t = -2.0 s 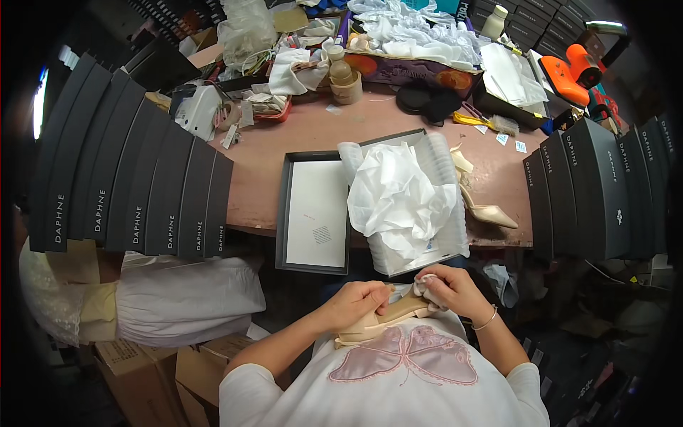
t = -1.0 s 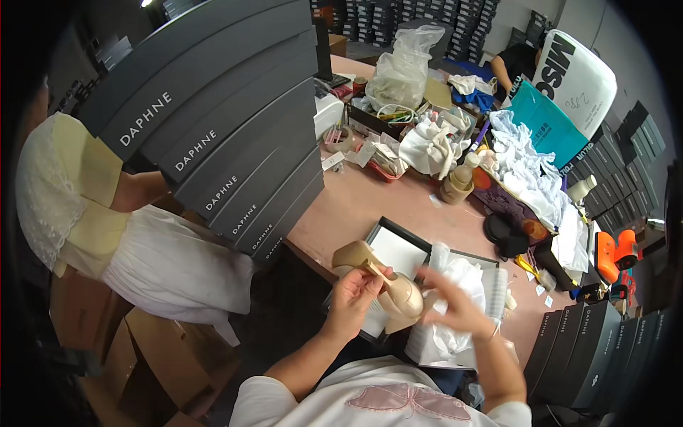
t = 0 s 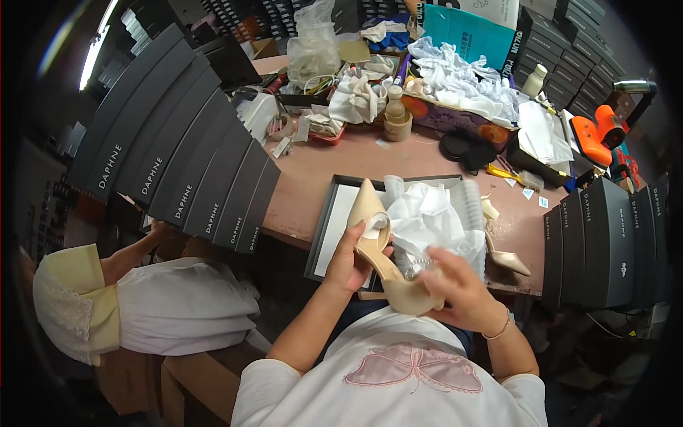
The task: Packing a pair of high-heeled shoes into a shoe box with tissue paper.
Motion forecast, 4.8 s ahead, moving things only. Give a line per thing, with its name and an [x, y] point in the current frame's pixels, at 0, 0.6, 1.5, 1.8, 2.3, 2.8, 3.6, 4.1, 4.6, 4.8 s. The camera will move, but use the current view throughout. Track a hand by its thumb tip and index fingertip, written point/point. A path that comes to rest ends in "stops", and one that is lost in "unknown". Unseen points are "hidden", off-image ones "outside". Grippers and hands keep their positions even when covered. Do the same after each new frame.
cream satin high-heeled shoe with bow: [386, 262] [411, 233] [356, 229] [355, 230] [394, 226] [403, 224] [390, 221] [381, 216] [380, 211] [413, 248]
cream satin high-heeled shoe with bow: [497, 243] [497, 243] [494, 227] [501, 225] [490, 220] [452, 228] [446, 226] [511, 201] [504, 221] [503, 219]
left hand: [360, 221]/[378, 218] [348, 227]/[370, 226] [370, 257]/[372, 238] [366, 258]/[368, 233] [396, 263]/[401, 223] [405, 260]/[408, 249] [395, 257]/[397, 217] [388, 245]/[400, 205] [361, 222]/[393, 207] [394, 226]/[420, 222]
right hand: [426, 311]/[430, 264] [451, 231]/[443, 208] [490, 252]/[501, 226] [502, 257]/[509, 252] [476, 279]/[481, 256] [445, 281]/[448, 257] [441, 282]/[447, 259] [493, 256]/[498, 245] [493, 244]/[502, 235] [493, 241]/[499, 233]

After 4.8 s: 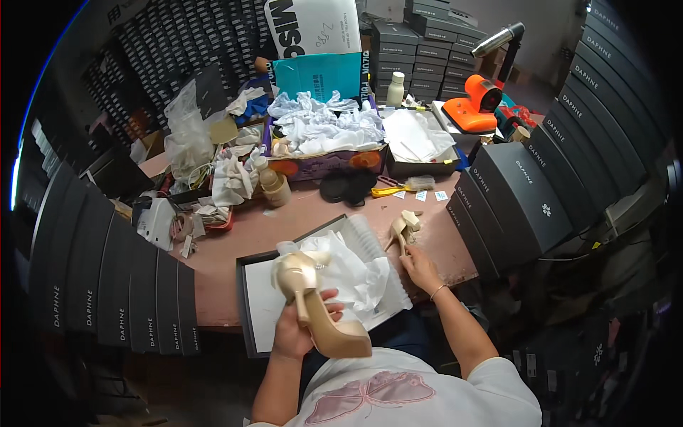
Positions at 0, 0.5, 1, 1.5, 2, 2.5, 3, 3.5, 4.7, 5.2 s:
cream satin high-heeled shoe with bow: [315, 304] [350, 287] [346, 277] [348, 278] [350, 262] [355, 319] [336, 328] [340, 333] [360, 392] [362, 398]
cream satin high-heeled shoe with bow: [404, 233] [412, 252] stops
blue cloth: hidden hidden hidden hidden [458, 108] [453, 328] [401, 355] [383, 346] [393, 351] [391, 349]
left hand: [288, 293]/[313, 278] [347, 271]/[352, 271] [349, 277]/[353, 278] [354, 280]/[357, 279] [355, 257]/[362, 254] [366, 320]/[377, 315] [358, 341]/[361, 329] [365, 343]/[364, 332] [378, 398]/[378, 396] [383, 393]/[383, 396]
right hand: [404, 257]/[407, 246] [472, 136]/[474, 135] [482, 167]/[484, 169] [484, 169]/[488, 170] [488, 90]/[483, 97] [449, 296]/[454, 298] [427, 327]/[420, 331] [395, 349]/[393, 336] [387, 389]/[395, 380] [386, 386]/[395, 380]

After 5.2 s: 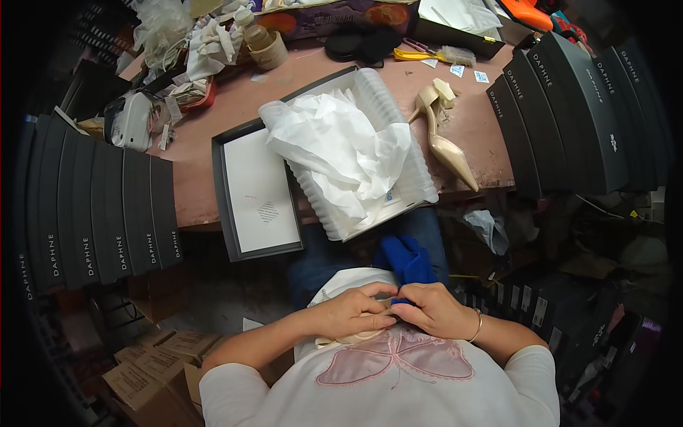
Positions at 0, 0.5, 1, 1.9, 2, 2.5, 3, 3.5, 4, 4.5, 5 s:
cream satin high-heeled shoe with bow: [361, 329] [354, 303] [359, 306] [375, 302] [387, 297] [374, 296] [368, 300] [351, 300] [338, 301] stops
blue cloth: [406, 265] [406, 265] [410, 266] [417, 274] [425, 267] [404, 268] [399, 266] [399, 262] [408, 268] stops
left hand: [388, 326]/[386, 326] [394, 329]/[382, 308] [392, 331]/[381, 313] [394, 320]/[380, 305] [393, 314]/[381, 306] [400, 297]/[387, 297] [401, 300]/[392, 296] [400, 309]/[387, 304] [406, 330]/[391, 312] stops
right hand: [393, 317]/[405, 308] [396, 320]/[399, 303] [390, 325]/[396, 309] [436, 280]/[435, 287] [449, 270]/[445, 276] [417, 289]/[406, 278] [411, 298]/[401, 278] [408, 302]/[403, 284] [405, 320]/[408, 307] [403, 317]/[405, 305] [406, 317]/[412, 304]

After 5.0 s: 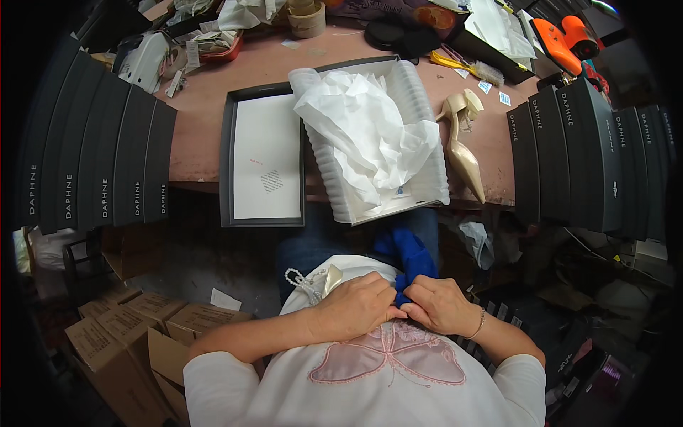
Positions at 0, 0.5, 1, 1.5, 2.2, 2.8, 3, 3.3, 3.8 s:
cream satin high-heeled shoe with bow: [333, 284] [334, 284] [338, 281] [334, 281] [334, 281] [381, 296] [399, 293] [392, 269] [361, 197]
blue cloth: [409, 259] [408, 260] [407, 260] [404, 255] [404, 255] [407, 257] [416, 268] [560, 210] [495, 128]
left hand: [400, 319]/[383, 304] [400, 319]/[383, 307] [400, 317]/[384, 300] [402, 306]/[386, 294] [404, 304]/[385, 301] [399, 293]/[383, 293] [394, 299]/[383, 289] [378, 260]/[374, 257] [345, 178]/[351, 174]
right hand: [402, 311]/[409, 299] [401, 310]/[409, 301] [402, 306]/[407, 294] [405, 305]/[402, 287] [403, 307]/[405, 292] [399, 300]/[399, 279] [436, 283]/[431, 274] [614, 170]/[606, 158] [502, 124]/[508, 118]

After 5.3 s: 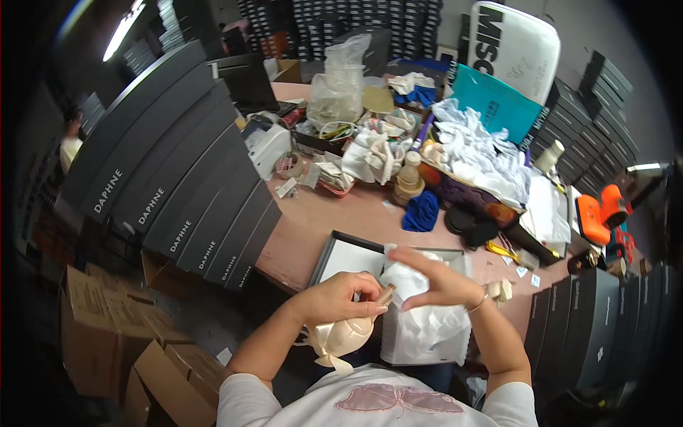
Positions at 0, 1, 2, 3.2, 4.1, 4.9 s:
cream satin high-heeled shoe with bow: [347, 331] [364, 291] [487, 349] [507, 356] [467, 329] [477, 327]
white tissue shoe bag: [425, 310] [425, 310] [425, 310] [416, 289] [387, 289] [360, 295]
left hand: [385, 308]/[375, 307] [375, 326]/[377, 315] [427, 356]/[432, 327] [423, 332]/[426, 321] [340, 329]/[351, 308] [359, 285]/[370, 275]
right hand: [406, 306]/[397, 256] [410, 356]/[416, 337] [472, 386]/[487, 364] [524, 392]/[516, 368] [492, 343]/[478, 328] [510, 343]/[489, 326]

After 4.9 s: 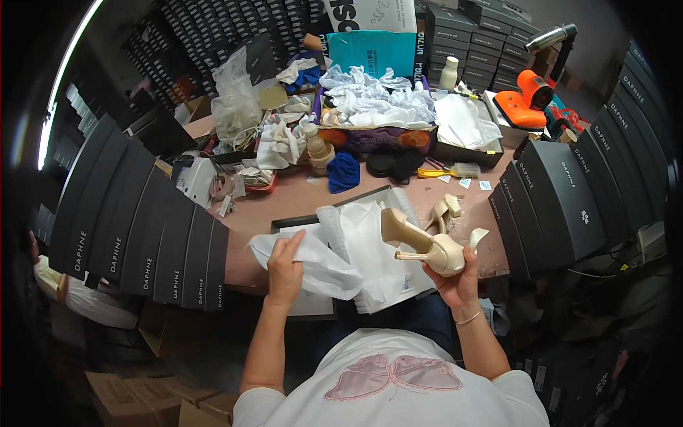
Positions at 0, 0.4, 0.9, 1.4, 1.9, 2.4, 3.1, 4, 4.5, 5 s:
cream satin high-heeled shoe with bow: [429, 246] [394, 288] [388, 266] [354, 230] [336, 265] [324, 295] [473, 244] [419, 258] [394, 264] [394, 264]
cream satin high-heeled shoe with bow: [445, 213] [445, 213] [445, 213] [445, 213] [445, 213] [445, 213] [445, 213] [445, 213] [458, 219] [463, 236]
white tissue shoe bag: [309, 265] [319, 263] [321, 268] [338, 232] [338, 264] [319, 285] [461, 250] [417, 260] [394, 264] [394, 264]
white tissue shoe bag: [368, 235] [368, 235] [368, 235] [368, 235] [368, 235] [368, 235] [368, 235] [343, 233] [356, 222] [368, 223]
left hand: [300, 254]/[304, 241] [323, 255]/[323, 245] [326, 261]/[323, 243] [367, 304]/[377, 285] [314, 320]/[295, 286] [290, 305]/[305, 294] [368, 262]/[372, 257] [329, 269]/[308, 244] [316, 253]/[316, 242] [317, 256]/[318, 245]
right hand: [471, 246]/[443, 240] [444, 273]/[411, 272] [434, 256]/[396, 254] [357, 286]/[359, 259] [336, 303]/[331, 275] [313, 322]/[301, 296] [477, 254]/[466, 240] [358, 231]/[358, 236] [454, 250]/[459, 238] [476, 241]/[477, 233]

